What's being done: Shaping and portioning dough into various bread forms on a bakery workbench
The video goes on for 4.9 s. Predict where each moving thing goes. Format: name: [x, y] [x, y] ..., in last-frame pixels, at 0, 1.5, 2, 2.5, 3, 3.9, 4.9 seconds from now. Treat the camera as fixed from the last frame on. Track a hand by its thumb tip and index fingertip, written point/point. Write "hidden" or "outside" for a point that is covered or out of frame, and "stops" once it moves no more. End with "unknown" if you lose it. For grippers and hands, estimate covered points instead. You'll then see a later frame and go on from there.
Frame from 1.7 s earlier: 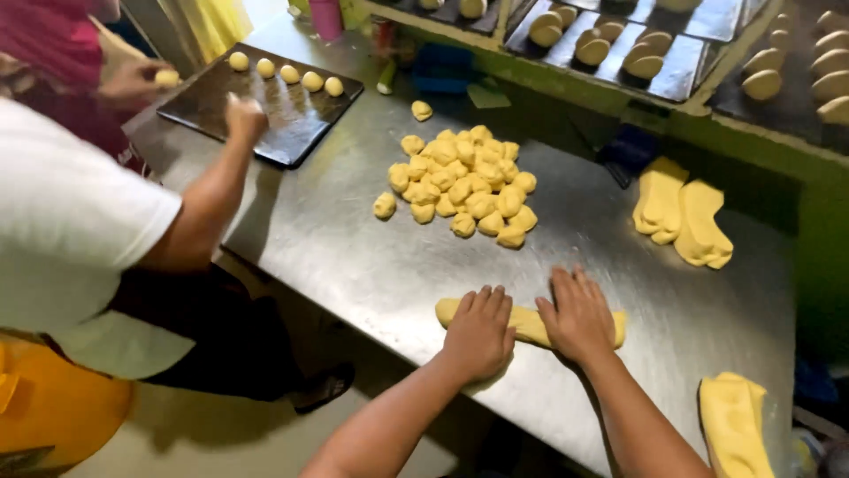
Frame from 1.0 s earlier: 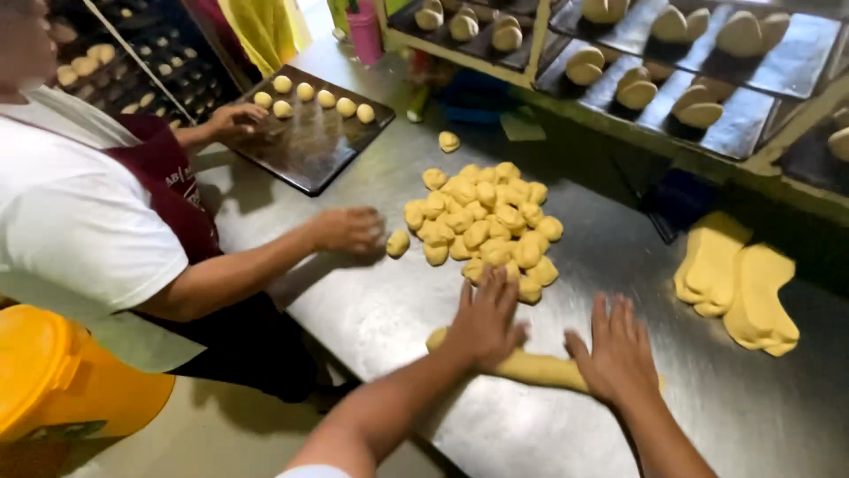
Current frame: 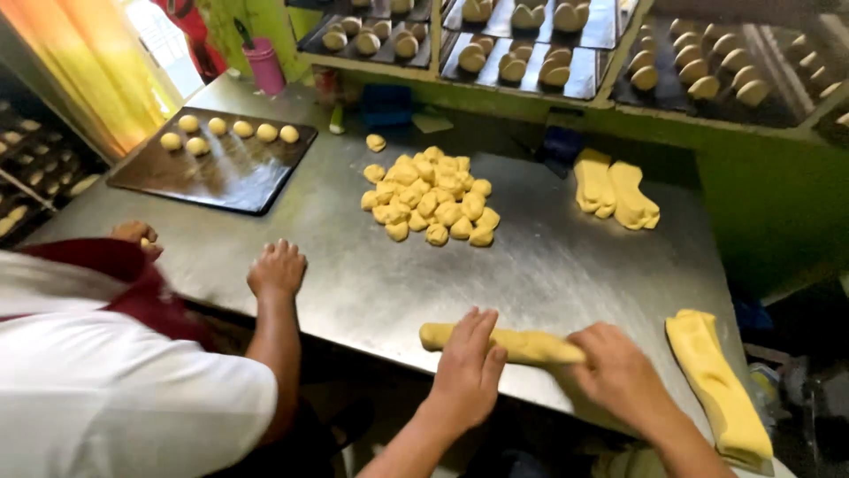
yellow dough log: [515, 345] [457, 368] [486, 315] [480, 306] [466, 346] [489, 308] [463, 328]
left hand: [498, 345]/[493, 311] [444, 322]/[465, 334] [483, 274]/[480, 261] [481, 263]/[490, 281] [443, 292]/[463, 288] [451, 270]/[472, 278] [446, 284]/[466, 300]
right hand: [576, 359]/[574, 341] [450, 336]/[449, 317] [492, 243]/[488, 235] [468, 255]/[472, 248] [462, 298]/[473, 307] [460, 258]/[474, 259] [449, 306]/[449, 282]

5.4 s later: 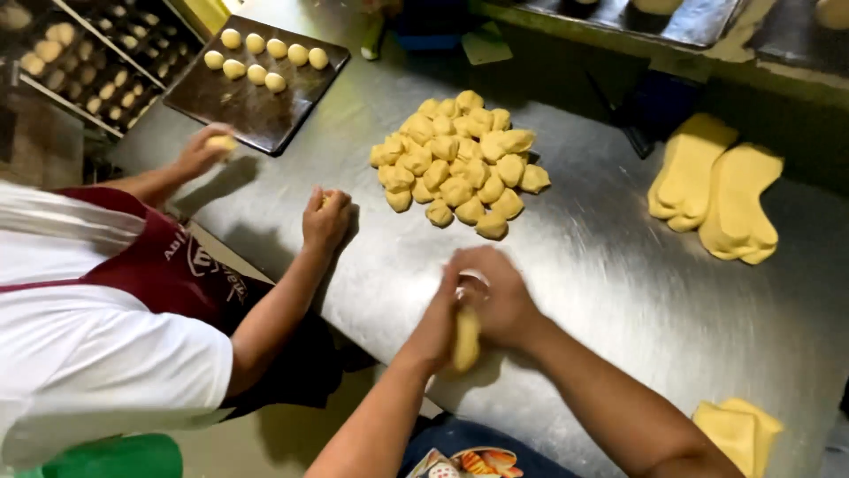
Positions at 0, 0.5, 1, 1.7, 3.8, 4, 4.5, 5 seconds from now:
yellow dough log: [466, 337] [473, 327] [409, 327] [433, 332] [424, 295] [417, 293] hidden hidden
long yellow dough strip: [687, 170] [687, 170] [687, 170] [687, 170] [683, 181] [654, 201] [519, 410] [498, 337]
left hand: [450, 272]/[471, 262] [479, 341]/[481, 342] [400, 277]/[428, 269] [393, 262]/[408, 243] [439, 285]/[416, 268] [443, 299]/[417, 291] [432, 382]/[437, 366] [493, 329]/[462, 317]
right hand: [463, 275]/[470, 258] [447, 241]/[467, 234] [368, 284]/[396, 275] [428, 279]/[433, 264] [669, 116]/[676, 116] [670, 153]/[676, 154] [659, 392]/[672, 399] [539, 270]/[535, 269]

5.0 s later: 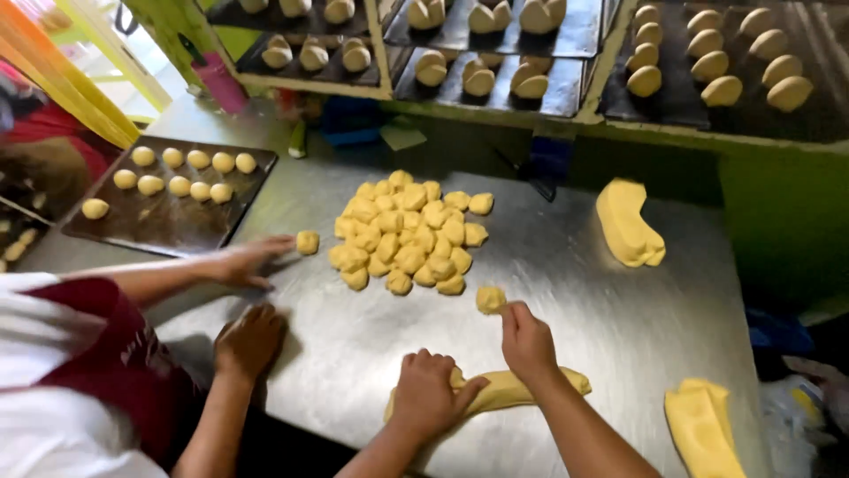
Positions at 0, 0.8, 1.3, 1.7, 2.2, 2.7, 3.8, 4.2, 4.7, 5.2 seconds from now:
long yellow dough strip: [494, 390] [517, 432] [493, 352] [506, 364] [499, 399] [457, 433] [446, 440] [444, 434] [432, 433] [440, 410]
left hand: [483, 385]/[449, 383] [480, 462]/[453, 426] [466, 336]/[441, 336] [471, 360]/[461, 346] [475, 458]/[466, 410] [509, 340]/[525, 348] outside [432, 354]/[455, 373] [491, 454]/[495, 418] [434, 363]/[438, 356]
right hand: [505, 318]/[500, 318] [553, 465]/[565, 409] [504, 314]/[537, 266] [511, 326]/[518, 275] [589, 435]/[582, 386] [506, 343]/[517, 329] [432, 307]/[462, 262] [435, 346]/[442, 337] [430, 292]/[446, 257] [428, 367]/[423, 339]

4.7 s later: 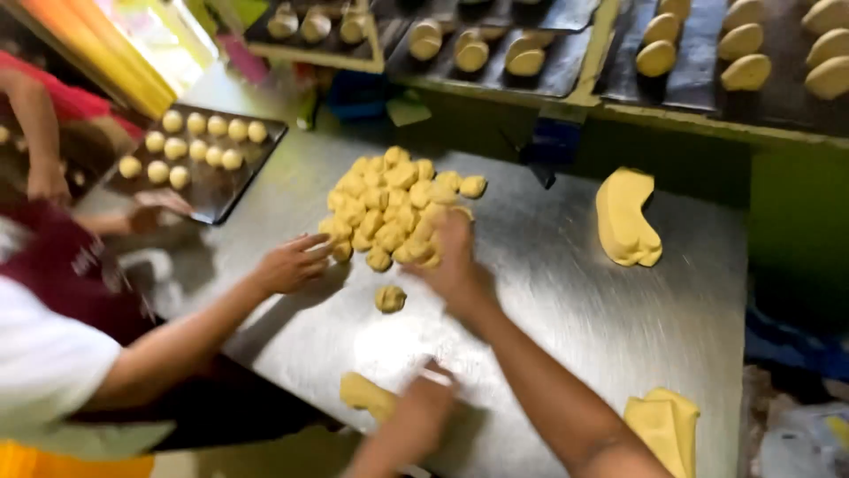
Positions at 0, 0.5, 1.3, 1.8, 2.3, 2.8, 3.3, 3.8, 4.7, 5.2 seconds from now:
long yellow dough strip: [375, 398] [399, 373] [385, 381] [399, 381] [367, 414] [363, 402] [405, 365] [396, 364] [379, 390] [375, 381]
left hand: [444, 427]/[455, 394] [407, 334]/[414, 327] [387, 302]/[419, 325] [381, 317]/[387, 297] [446, 429]/[456, 419] [361, 330]/[385, 356] [381, 327]/[395, 317] [392, 362]/[393, 347] [370, 364]/[381, 387] [336, 353]/[369, 345]
right hand: [404, 263]/[427, 230] [391, 336]/[394, 309] [367, 318]/[378, 295] [388, 321]/[393, 323] [400, 275]/[434, 244] [340, 355]/[351, 321] [399, 317]/[401, 295] [355, 312]/[375, 300] [355, 326]/[377, 320] [345, 349]/[361, 335]

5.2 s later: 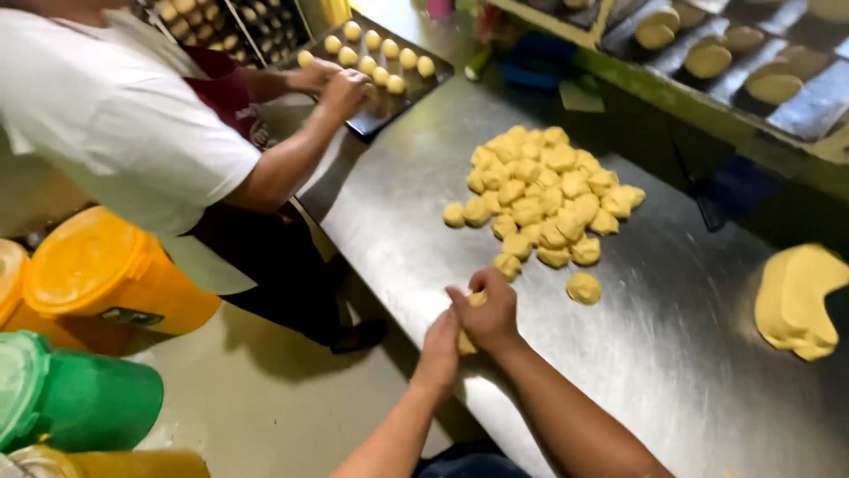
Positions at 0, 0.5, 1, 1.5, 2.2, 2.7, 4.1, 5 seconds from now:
long yellow dough strip: [467, 339] [445, 356] [458, 323] [561, 435] [470, 350] hidden hidden hidden
curved yellow dough strip: [799, 300] [799, 300] [799, 300] [799, 300] [782, 291] [560, 402] [562, 418] [570, 344]
left hand: [447, 299]/[474, 305] [453, 389]/[443, 394] [447, 307]/[471, 308] [553, 412]/[537, 418] [488, 367]/[467, 342] [477, 429]/[482, 412] [533, 456]/[545, 440] [534, 335]/[531, 316]
right hand: [450, 299]/[467, 293] [447, 285]/[471, 278] [445, 304]/[455, 303] [509, 260]/[540, 240] [739, 258]/[762, 261] [662, 405]/[683, 423] [574, 463]/[605, 426] [623, 292]/[650, 268]

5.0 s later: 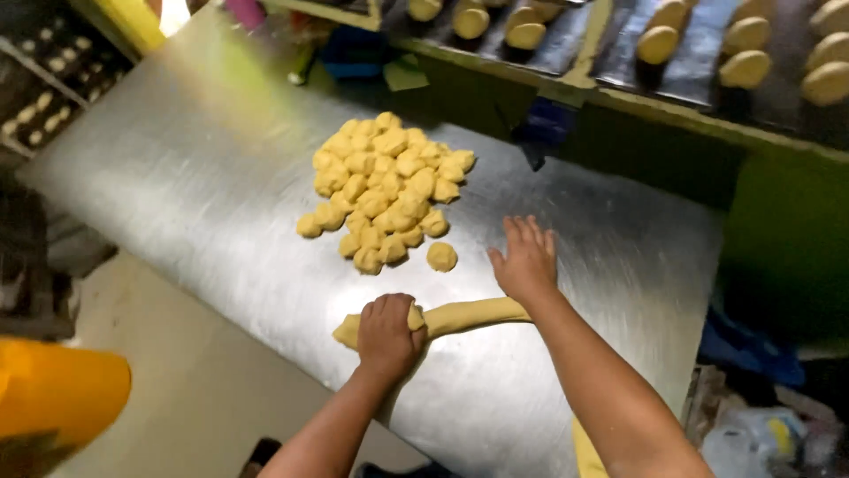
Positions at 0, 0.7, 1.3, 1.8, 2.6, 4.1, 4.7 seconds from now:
curved yellow dough strip: [444, 317] [453, 342] [425, 341] [417, 351] [360, 370] [382, 361] [411, 319]
left hand: [420, 317]/[415, 300] [439, 350]/[421, 324] [567, 384]/[557, 296] [500, 394]/[497, 391] [375, 305]/[410, 315] [385, 271]/[400, 257] [408, 264]/[420, 284]
right hand: [492, 248]/[509, 218] [485, 385]/[507, 342] [574, 298]/[568, 294] [545, 299]/[551, 301] [353, 347]/[367, 305] [373, 296]/[387, 295] [399, 242]/[407, 240]

